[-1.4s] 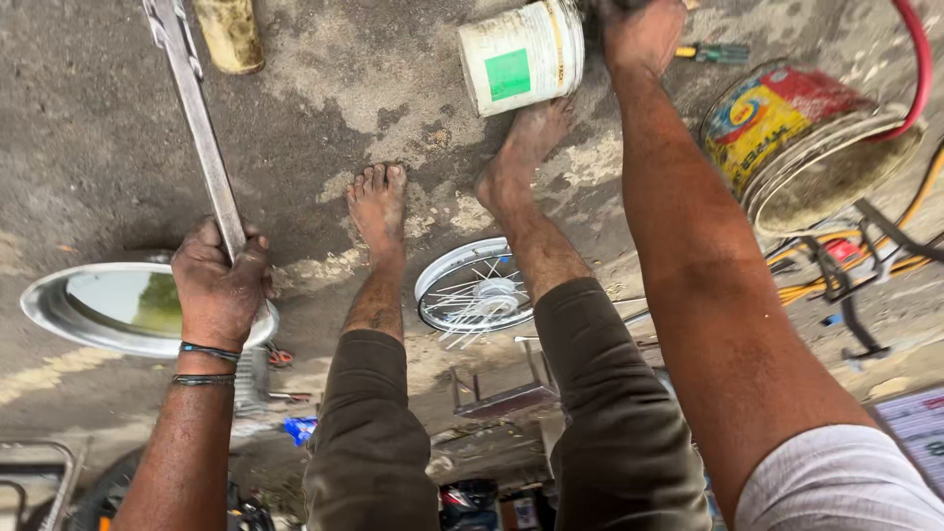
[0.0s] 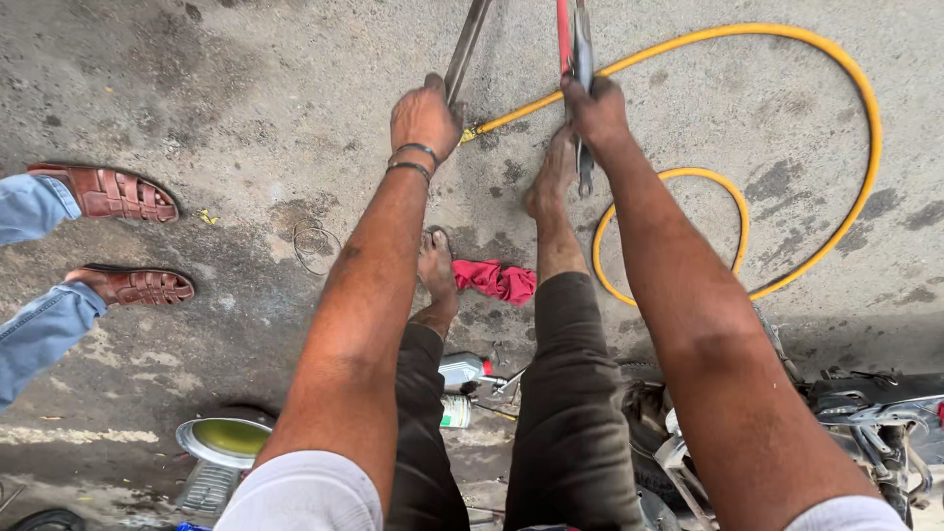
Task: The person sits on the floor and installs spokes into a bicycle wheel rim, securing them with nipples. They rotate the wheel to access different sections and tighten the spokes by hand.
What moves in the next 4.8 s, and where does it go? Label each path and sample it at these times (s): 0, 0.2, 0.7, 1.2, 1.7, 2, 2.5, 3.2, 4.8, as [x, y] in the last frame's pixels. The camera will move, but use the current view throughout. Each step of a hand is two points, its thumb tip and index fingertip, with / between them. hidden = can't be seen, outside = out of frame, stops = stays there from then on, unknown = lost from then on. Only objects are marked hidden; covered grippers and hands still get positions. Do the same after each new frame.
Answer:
long silver socket wrench: [466, 52] [460, 48] outside stops
red-handled pliers: [565, 37] outside outside stops
flat grey metal wrench: [584, 71] [593, 28] outside stops
left hand: [458, 113]/[437, 101] [457, 113]/[442, 69] [356, 255]/[335, 235] [476, 272]/[451, 241] outside/[558, 522] outside outside outside outside
right hand: [565, 87]/[571, 104] [547, 55]/[554, 46] [648, 410]/[649, 410] outside outside outside outside outside unknown

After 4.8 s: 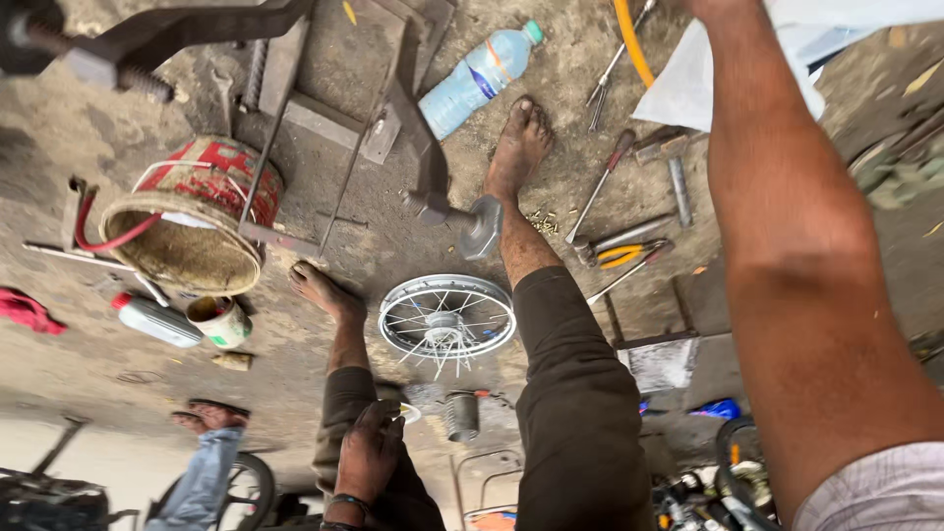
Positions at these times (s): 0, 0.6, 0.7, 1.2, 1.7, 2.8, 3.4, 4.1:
left hand: [398, 421]/[394, 406] [266, 492]/[261, 479] [258, 496]/[257, 484] [212, 528]/[220, 515] [53, 515]/[76, 498] outside outside outside

